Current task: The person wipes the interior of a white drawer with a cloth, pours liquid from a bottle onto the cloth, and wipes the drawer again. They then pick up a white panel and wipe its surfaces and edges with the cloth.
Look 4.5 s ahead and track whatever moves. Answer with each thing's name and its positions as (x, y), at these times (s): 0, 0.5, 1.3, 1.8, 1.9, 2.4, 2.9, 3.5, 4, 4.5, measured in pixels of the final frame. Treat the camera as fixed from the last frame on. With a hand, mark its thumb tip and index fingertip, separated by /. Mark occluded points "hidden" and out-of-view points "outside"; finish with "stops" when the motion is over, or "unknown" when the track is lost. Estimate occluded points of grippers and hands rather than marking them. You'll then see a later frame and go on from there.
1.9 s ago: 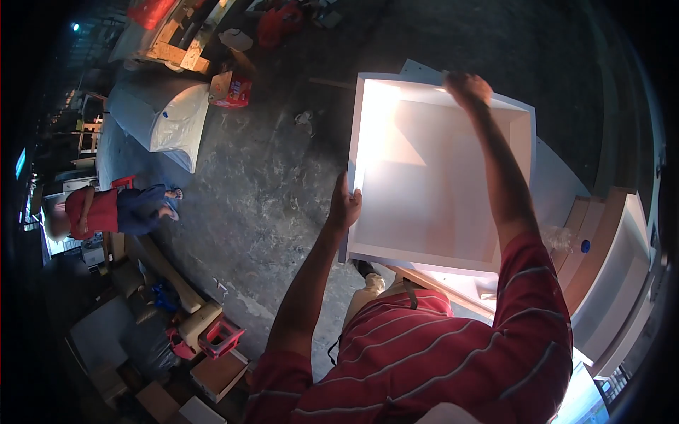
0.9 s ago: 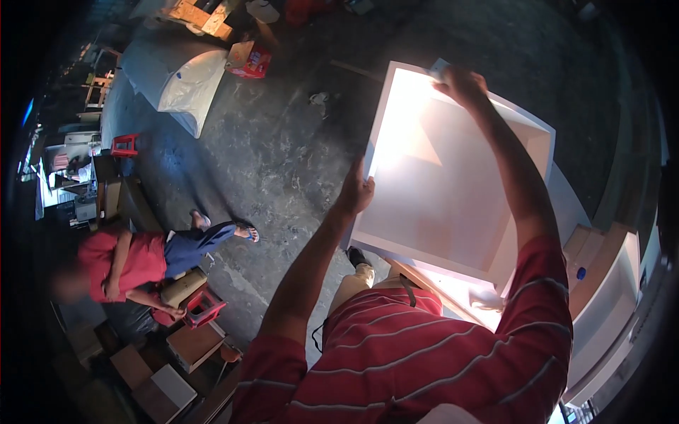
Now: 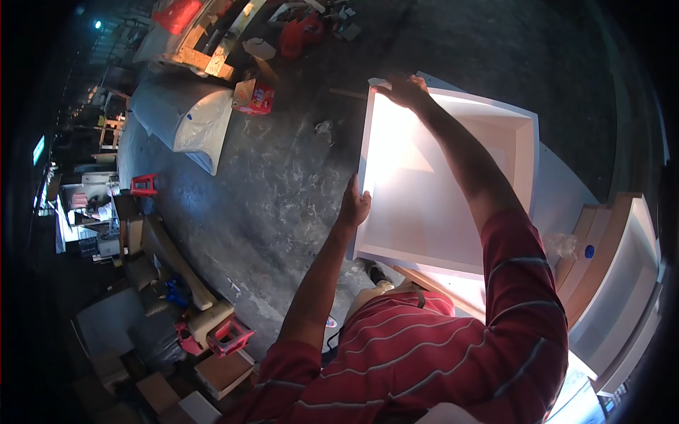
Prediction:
white wooden drawer: (446, 178) (446, 179) (438, 179) (442, 178) (442, 178) (452, 185) (460, 194) (431, 170) (406, 240) (407, 263)
folded off-white cloth: (380, 85) (381, 79) (384, 114) (487, 164) (469, 176) (529, 239) (564, 219) (515, 241) (513, 304) (518, 346)
left hand: (365, 189)/(359, 164) (364, 190)/(359, 165) (365, 189)/(356, 171) (366, 188)/(351, 169) (364, 188)/(350, 168) (366, 185)/(355, 165) (372, 193)/(380, 190) (426, 219)/(429, 218) (427, 248)/(429, 247) (332, 238)/(320, 179)
right hand: (376, 86)/(387, 80) (378, 73)/(389, 77) (383, 127)/(380, 116) (487, 165)/(495, 154) (468, 180)/(474, 169) (521, 233)/(535, 229) (557, 244)/(560, 237) (532, 244)/(539, 225) (527, 288)/(523, 274) (519, 329)/(541, 297)

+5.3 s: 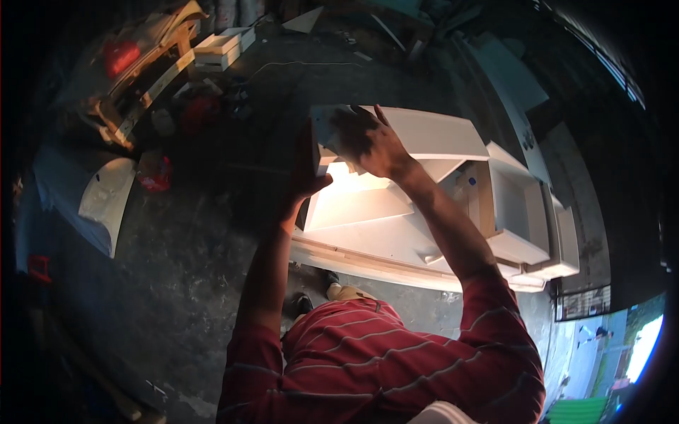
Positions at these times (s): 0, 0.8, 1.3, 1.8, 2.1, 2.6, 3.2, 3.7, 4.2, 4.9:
white wooden drawer: (390, 161) (358, 161) (349, 166) (373, 158) (379, 160) (380, 161) (387, 160) (396, 154) (386, 164) (383, 156)
folded off-white cloth: (350, 151) (440, 145) (456, 127) (324, 145) (465, 147) (408, 157) (470, 149) (460, 140) (466, 134) (406, 120)
left hand: (330, 176)/(316, 132) (287, 182)/(281, 165) (284, 182)/(277, 165) (297, 177)/(294, 159) (314, 176)/(310, 156) (316, 177)/(310, 153) (322, 139)/(303, 95) (354, 114)/(347, 104) (354, 175)/(321, 118) (370, 188)/(323, 137)
right hand: (352, 137)/(341, 117) (443, 146)/(444, 134) (451, 134)/(452, 127) (325, 159)/(331, 148) (456, 149)/(460, 142) (415, 158)/(408, 142) (474, 149)/(479, 149) (467, 139)/(470, 135) (430, 126)/(430, 120) (396, 132)/(389, 119)

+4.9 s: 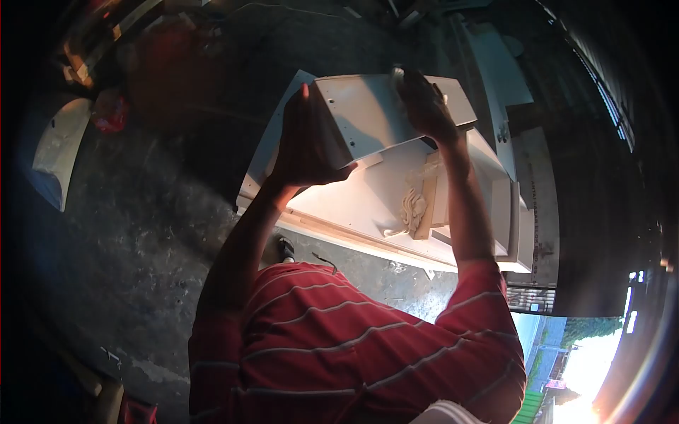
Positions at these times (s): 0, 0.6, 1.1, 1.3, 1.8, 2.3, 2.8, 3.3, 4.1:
white wooden drawer: (373, 122) (386, 122) (395, 128) (384, 128) (421, 114) (414, 107) (419, 114) (419, 114) (414, 108)
folded off-white cloth: (408, 87) (424, 97) (446, 118) (455, 120) (453, 127) (497, 127) (451, 98) (466, 110) (456, 110)
left hand: (351, 155)/(309, 85) (350, 169)/(308, 92) (345, 172)/(300, 92) (351, 130)/(313, 36) (377, 153)/(394, 91) (371, 149)/(393, 89) (372, 148)/(394, 91) (370, 150)/(395, 93) (363, 147)/(390, 90)
right hand: (393, 97)/(388, 81) (424, 106)/(421, 93) (454, 119)/(452, 115) (459, 118)/(464, 117) (450, 127)/(453, 130) (514, 117)/(501, 117) (457, 116)/(458, 112) (457, 123)/(459, 122) (456, 126)/(458, 122)

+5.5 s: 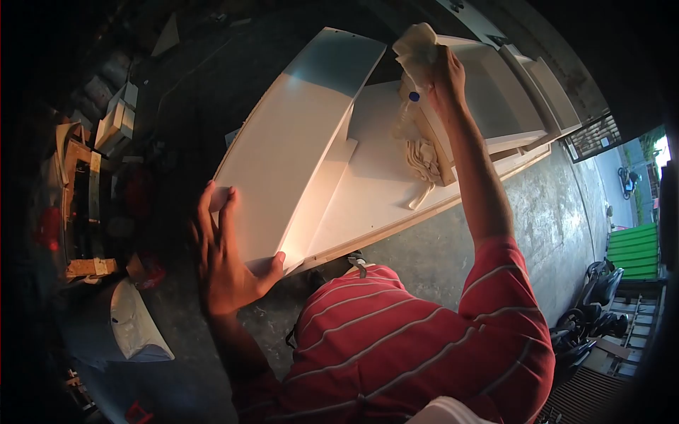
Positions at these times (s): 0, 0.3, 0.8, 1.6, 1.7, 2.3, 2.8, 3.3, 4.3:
white wooden drawer: (292, 154) (299, 149) (284, 154) (276, 156) (278, 157) (292, 154) (304, 151) (310, 152) (304, 153)
folded off-white cloth: (417, 53) (376, 74) (352, 94) (351, 96) (356, 87) (362, 80) (362, 79) (366, 83) (367, 84)
right hand: (438, 42)/(427, 45) (369, 66)/(374, 60) (348, 109)/(344, 100) (349, 113)/(345, 104) (357, 105)/(351, 97) (363, 103)/(355, 94) (361, 105)/(352, 96) stops

